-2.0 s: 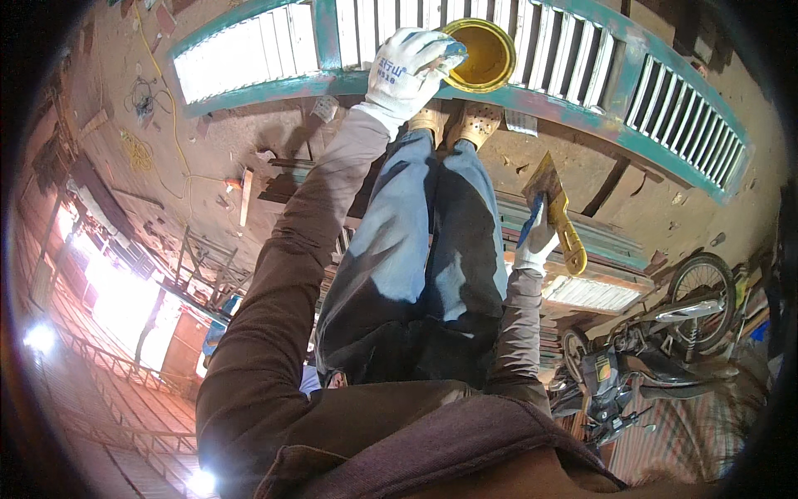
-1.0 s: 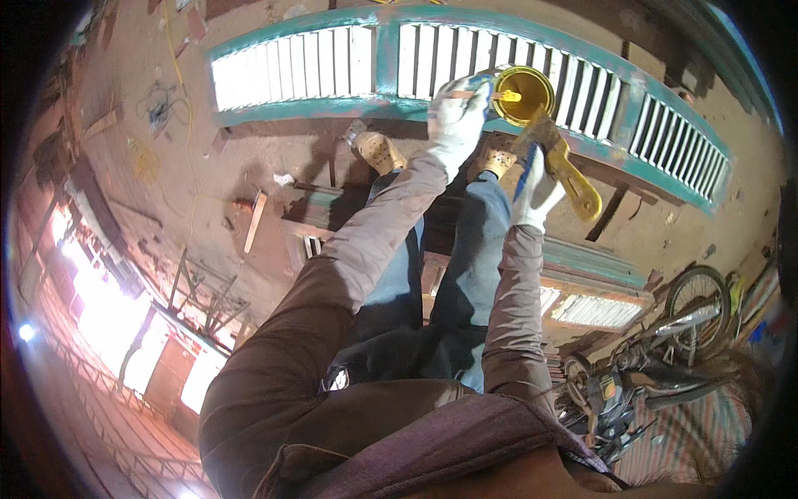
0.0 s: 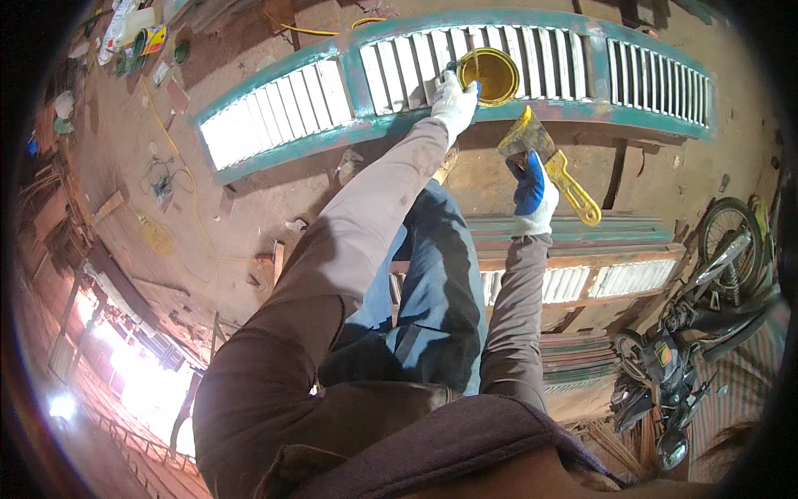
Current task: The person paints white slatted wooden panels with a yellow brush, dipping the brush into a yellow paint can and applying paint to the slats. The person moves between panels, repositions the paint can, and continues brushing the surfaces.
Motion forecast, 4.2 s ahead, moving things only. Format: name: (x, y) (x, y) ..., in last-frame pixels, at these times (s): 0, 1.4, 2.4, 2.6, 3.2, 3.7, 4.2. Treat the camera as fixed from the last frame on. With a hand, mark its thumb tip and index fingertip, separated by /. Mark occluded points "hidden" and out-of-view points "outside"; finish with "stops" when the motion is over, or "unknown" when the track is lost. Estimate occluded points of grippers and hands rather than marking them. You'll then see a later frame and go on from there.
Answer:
red paint can with yellow contents: (486, 76) (232, 113) stops
scraper with yellow handle: (554, 167) (382, 171) (355, 196) (327, 204) (246, 199) (239, 190) (244, 188)
wooden stirring stick: (478, 67) (210, 96) stops
left hand: (475, 87)/(449, 72) (237, 157)/(247, 150) (312, 270)/(314, 261) (310, 267)/(312, 259) (290, 263)/(294, 258) (294, 271)/(295, 263) (286, 266)/(289, 255)
right hand: (528, 165)/(524, 155) (389, 159)/(385, 141) (357, 181)/(348, 166) (327, 191)/(318, 178) (245, 189)/(237, 175) (241, 181)/(233, 169) (244, 180)/(236, 169)

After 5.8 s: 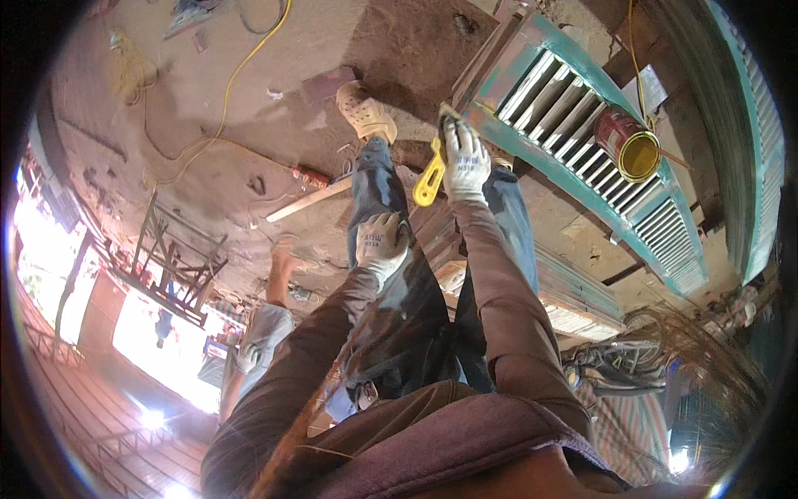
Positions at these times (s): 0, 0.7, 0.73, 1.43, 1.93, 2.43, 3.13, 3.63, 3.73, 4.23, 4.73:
red paint can with yellow contents: (627, 143) (627, 143) (627, 143) (627, 143) (627, 143) (627, 143) (627, 143) (603, 133) (615, 120) hidden hidden
scraper with yellow handle: (435, 160) (491, 118) (494, 109) (429, 77) (405, 63) (422, 43) (497, 36) (468, 141) (503, 155) (650, 169) (658, 150)
wooden stirring stick: (670, 156) (670, 156) (670, 156) (670, 156) (670, 156) (670, 156) (670, 156) (641, 140) (653, 129) hidden hidden
left hand: (402, 227)/(399, 215) (326, 178)/(332, 162) (324, 172)/(330, 156) (323, 59)/(324, 49) (292, 47)/(301, 37) (283, 20)/(295, 14) outside (599, 114)/(606, 95) (608, 93)/(613, 81) unknown
right hand: (454, 146)/(454, 123) (494, 104)/(512, 93) (502, 95)/(519, 85) (449, 74)/(463, 56) (426, 67)/(445, 51) (443, 48)/(455, 34) (507, 29)/(525, 36) (487, 115)/(475, 119) (527, 133)/(510, 133) (658, 166)/(650, 164) (653, 158)/(650, 170)

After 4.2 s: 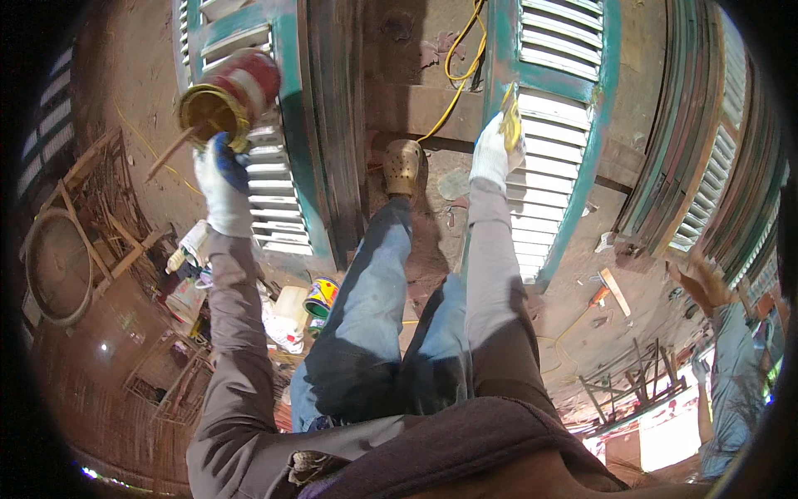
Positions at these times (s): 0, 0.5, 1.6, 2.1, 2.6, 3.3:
red paint can with yellow contents: (228, 100) (213, 72) (218, 67) (219, 82) (257, 224) (330, 276)
scraper with yellow handle: (511, 119) (477, 90) (428, 132) (479, 242) (507, 358) hidden
wooden stirring stick: (173, 150) (166, 107) (171, 100) (184, 117) (219, 255) hidden
left hand: (227, 136)/(229, 129) (199, 103)/(204, 96) (211, 101)/(216, 98) (225, 104)/(221, 102) (255, 228)/(255, 230) (328, 272)/(327, 268)
right hand: (499, 115)/(505, 112) (493, 94)/(508, 79) (445, 123)/(447, 109) (462, 243)/(479, 239) (498, 351)/(513, 346) (460, 414)/(462, 411)

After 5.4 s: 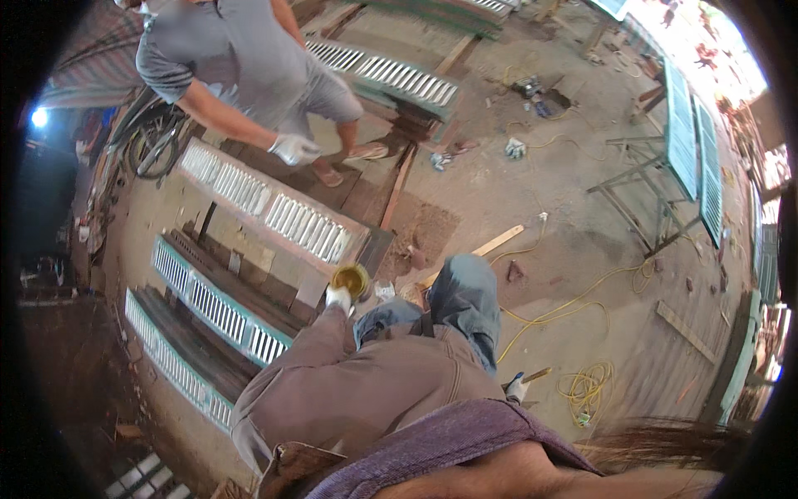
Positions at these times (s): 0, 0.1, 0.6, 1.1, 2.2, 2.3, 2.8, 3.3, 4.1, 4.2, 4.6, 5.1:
red paint can with yellow contents: (350, 282) (372, 255) (429, 185) (438, 140) (412, 75) stops
scraper with yellow handle: (534, 377) (542, 372) (577, 288) (603, 178) (557, 102) (553, 97) (524, 105) (551, 127) (571, 124) (570, 128) (569, 137) (551, 72)
wooden stirring stick: hidden (359, 254) (408, 192) (412, 160) (386, 104) (394, 102) (398, 99) hidden hidden hidden hidden hidden
left hand: (343, 291)/(340, 285) (358, 264)/(350, 257) (417, 202)/(405, 199) (428, 163)/(415, 164) (402, 95)/(398, 100) (407, 95)/(404, 101) (489, 137)/(481, 128) (469, 135)/(459, 132) (427, 125)/(420, 130) (421, 130)/(414, 134) (422, 107)/(418, 113) (555, 66)/(551, 56)
right hand: (522, 371)/(525, 374) (529, 362)/(531, 366) (554, 286)/(555, 288) (593, 173)/(590, 177) (553, 102)/(554, 104) (545, 101)/(544, 101) (516, 107)/(515, 108) (543, 127)/(543, 128) (566, 124)/(569, 132) (564, 126)/(567, 133) (567, 139)/(571, 138) (553, 83)/(551, 82)

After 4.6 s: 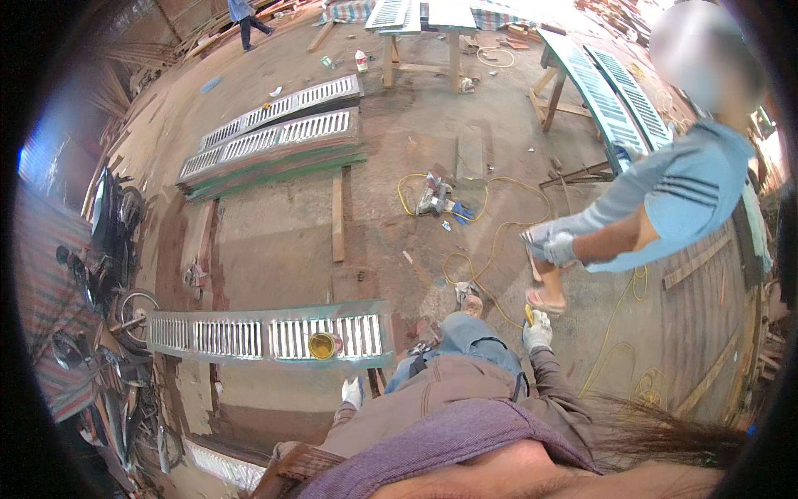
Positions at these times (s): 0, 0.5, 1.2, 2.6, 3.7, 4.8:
scraper with yellow handle: (529, 316) (478, 274) (372, 200) (417, 29) hidden hidden
left hand: (362, 373)/(362, 375) (482, 279)/(467, 255) (357, 196)/(345, 193) (411, 27)/(416, 30) (482, 7)/(479, 10) (495, 1)/(492, 4)
right hand: (527, 322)/(531, 314) (485, 282)/(480, 274) (448, 206)/(444, 191) (481, 68)/(487, 69) (542, 39)/(544, 39) (552, 29)/(554, 31)

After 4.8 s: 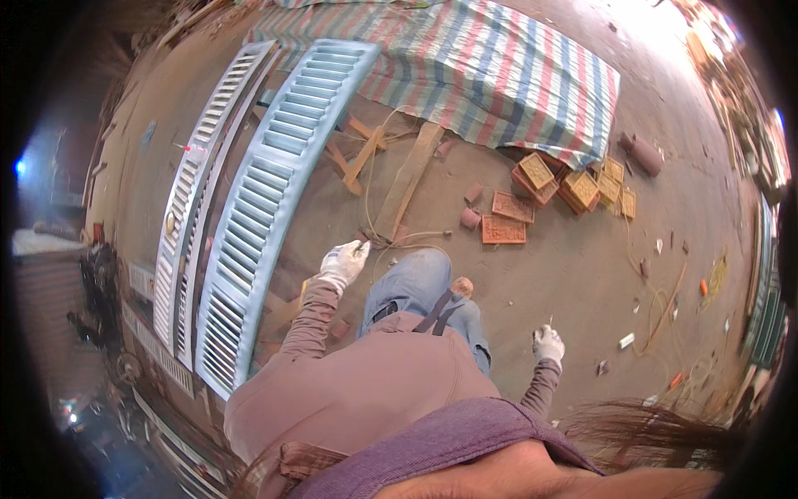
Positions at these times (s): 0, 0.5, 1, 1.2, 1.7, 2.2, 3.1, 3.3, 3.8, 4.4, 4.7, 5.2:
green air blow gun with hose: hidden (419, 4) (419, 4) (419, 4) (419, 4) (419, 4) (564, 25) (625, 139) (453, 134) (343, 118) (335, 167) (268, 342)
left hand: (365, 244)/(357, 246) (353, 160)/(339, 161) (363, 92)/(336, 95) (360, 99)/(332, 103) (363, 115)/(339, 122) (376, 72)/(361, 87) (357, 90)/(348, 95) (354, 63)/(350, 65) (524, 22)/(527, 22) (560, 190)/(571, 208) (544, 240)/(558, 267) (472, 340)/(467, 346)
right hand: (534, 333)/(542, 329) (539, 202)/(544, 204) (549, 146)/(552, 152) (547, 104)/(550, 109) (498, 38)/(502, 40) (428, 19)/(429, 17) (563, 33)/(570, 34) (657, 143)/(653, 156) (466, 173)/(470, 187) (317, 156)/(294, 184) (307, 192)/(292, 200) (255, 318)/(245, 326)

